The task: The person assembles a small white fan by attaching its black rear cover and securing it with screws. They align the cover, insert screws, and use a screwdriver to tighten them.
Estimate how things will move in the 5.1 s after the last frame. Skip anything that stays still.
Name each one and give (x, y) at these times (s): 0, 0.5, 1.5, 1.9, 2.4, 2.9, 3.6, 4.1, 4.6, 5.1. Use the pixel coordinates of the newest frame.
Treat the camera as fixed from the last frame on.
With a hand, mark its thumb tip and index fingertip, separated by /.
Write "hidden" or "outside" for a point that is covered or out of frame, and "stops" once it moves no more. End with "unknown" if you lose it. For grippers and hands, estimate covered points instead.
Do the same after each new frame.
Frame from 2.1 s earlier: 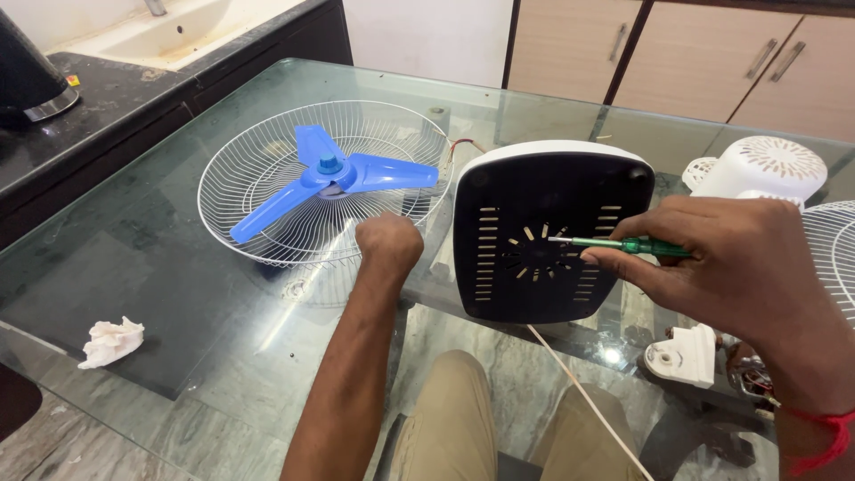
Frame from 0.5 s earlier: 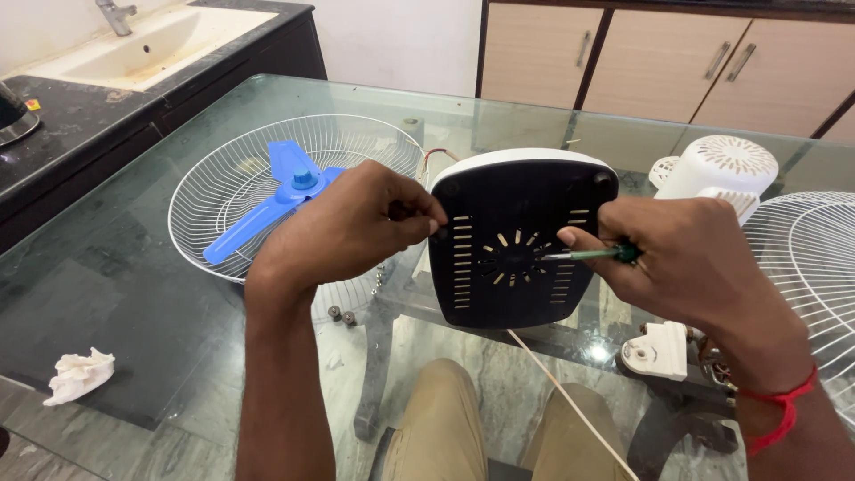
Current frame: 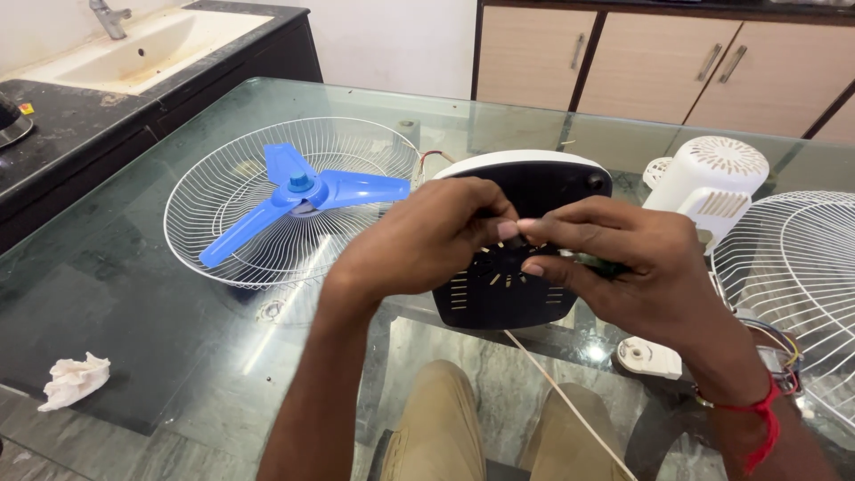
green-handled screwdriver: (596, 262) (589, 247) (657, 198) (593, 216) (574, 218) (568, 219) (562, 221) (563, 220) (558, 221) (556, 219)
white fan base with black vented cover: (516, 243) (516, 243) (556, 237) (562, 242) stops
small black rubber foot with screw: (516, 240) (536, 234) (549, 219) (554, 213) (532, 215) (526, 215) (524, 212) stops
left hand: (510, 229)/(502, 225) (538, 223)/(530, 231) (502, 232)/(499, 204) (509, 252)/(502, 213) (509, 239)/(515, 177) (509, 242)/(513, 184) (512, 244)/(516, 187) (514, 246)/(518, 187) (518, 241)/(521, 168) (517, 222)/(524, 180)
right hand: (533, 269)/(523, 227) (542, 252)/(548, 225) (617, 198)/(622, 178) (559, 230)/(555, 201) (540, 222)/(545, 193) (534, 223)/(541, 200) (532, 224)/(535, 207) (532, 217)/(537, 206) (529, 218)/(537, 224) (531, 219)/(541, 227)

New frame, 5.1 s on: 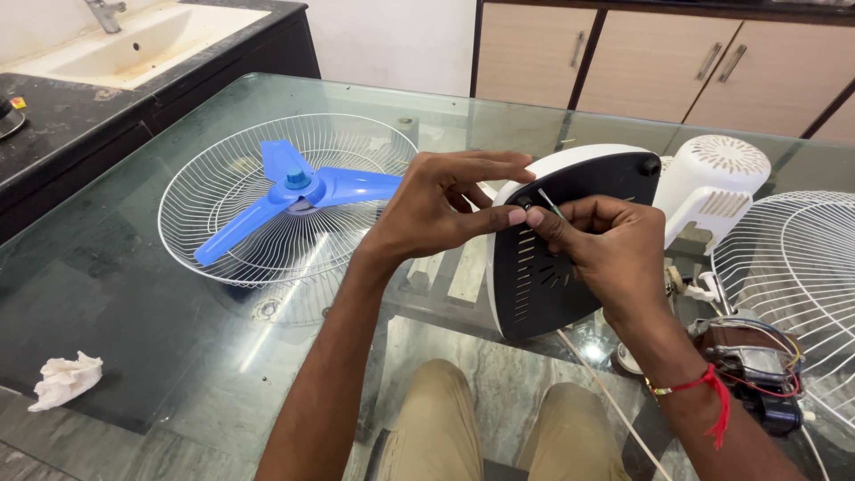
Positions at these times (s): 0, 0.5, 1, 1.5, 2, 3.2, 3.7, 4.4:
green-handled screwdriver: (560, 215) (577, 213) (634, 189) (629, 167) (611, 234) (564, 254) (571, 247) (561, 247)
small black rubber foot with screw: (525, 203) (520, 203) (518, 204) (509, 198) stops
left hand: (521, 218)/(528, 175) (515, 218)/(522, 199) (512, 220)/(520, 198) (500, 211)/(511, 192) stops
right hand: (534, 215)/(545, 223) (551, 223)/(559, 213) (619, 207)/(622, 179) (628, 181)/(659, 160) (609, 247)/(653, 227) (544, 269)/(582, 264) (554, 248)/(599, 246) (536, 266)/(563, 250)

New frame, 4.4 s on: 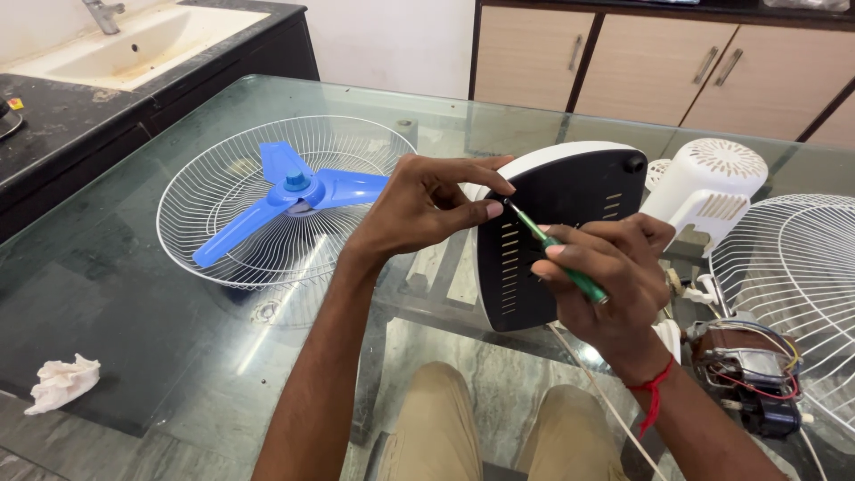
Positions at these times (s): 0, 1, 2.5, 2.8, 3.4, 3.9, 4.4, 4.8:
green-handled screwdriver: (554, 249) (549, 246) (559, 239) (553, 247) (555, 246) (561, 243) (562, 234) (563, 233)
right hand: (530, 268)/(557, 251) (522, 250)/(564, 248) (530, 244)/(558, 236) (519, 257)/(553, 244) (522, 252)/(567, 241) (527, 243)/(574, 250) (531, 241)/(567, 240) (554, 251)/(567, 238)

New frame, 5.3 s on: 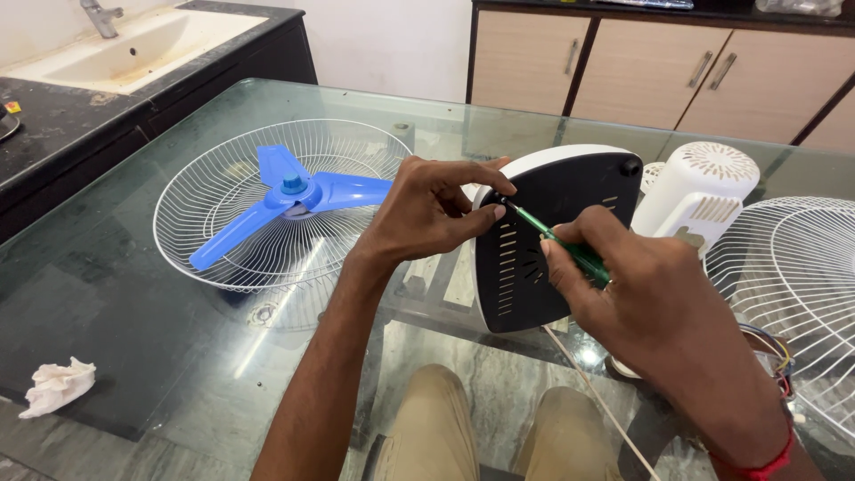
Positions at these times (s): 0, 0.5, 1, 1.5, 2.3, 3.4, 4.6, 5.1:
green-handled screwdriver: (556, 240) (572, 221) (571, 227) (561, 239) (552, 224) (558, 232) (553, 219) (548, 228)
right hand: (547, 257)/(566, 249) (575, 243)/(598, 226) (577, 244)/(595, 237) (556, 260)/(569, 245) (553, 248)/(567, 231) (569, 267)/(562, 248) (555, 240)/(562, 215) (546, 252)/(555, 224)

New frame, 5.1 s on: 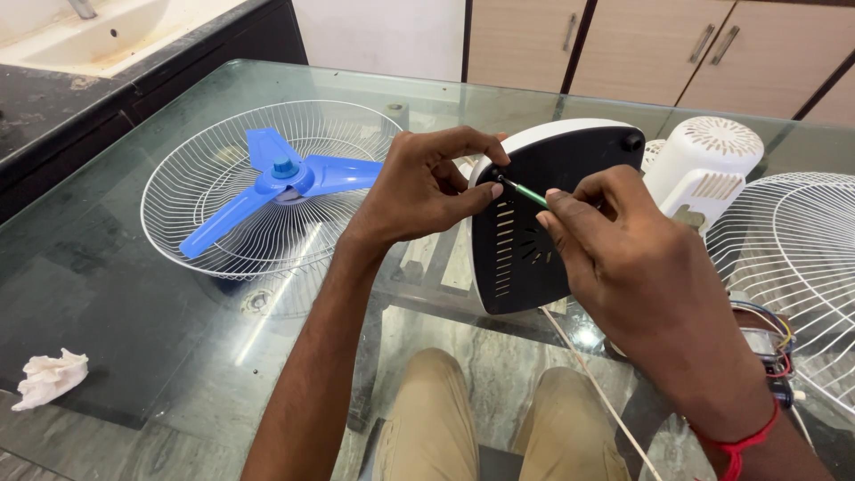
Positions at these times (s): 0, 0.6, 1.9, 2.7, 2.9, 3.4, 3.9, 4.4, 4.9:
right hand: (544, 228)/(554, 200) (566, 230)/(571, 178) (558, 233)/(566, 186) (540, 233)/(560, 190) (550, 236)/(563, 183) (541, 228)/(562, 190) (532, 226)/(552, 197) (557, 221)/(570, 182) (547, 228)/(577, 179)

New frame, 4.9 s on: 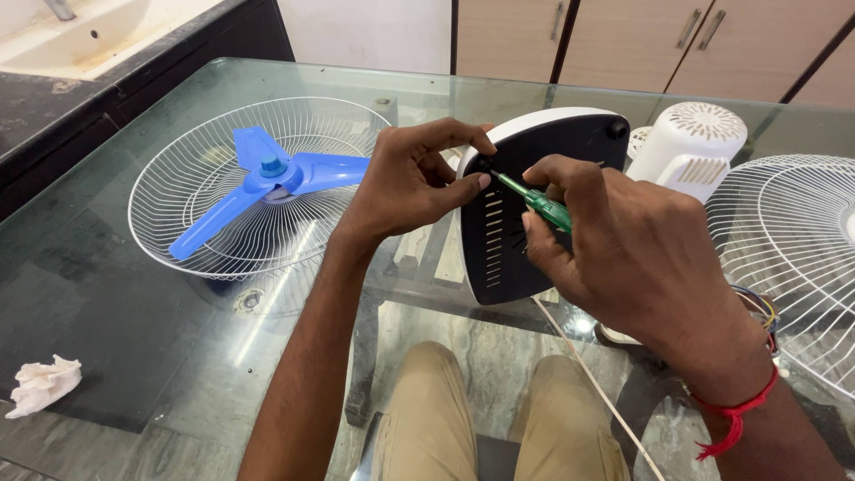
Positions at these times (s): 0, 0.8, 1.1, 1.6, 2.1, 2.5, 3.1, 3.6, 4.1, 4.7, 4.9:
right hand: (530, 220)/(557, 170) (529, 217)/(550, 199) (538, 221)/(567, 180) (543, 223)/(596, 215) (546, 225)/(586, 205) (540, 228)/(589, 217) (539, 226)/(590, 219) (530, 226)/(585, 224) (524, 226)/(577, 238) (512, 222)/(571, 246) (515, 216)/(574, 245)

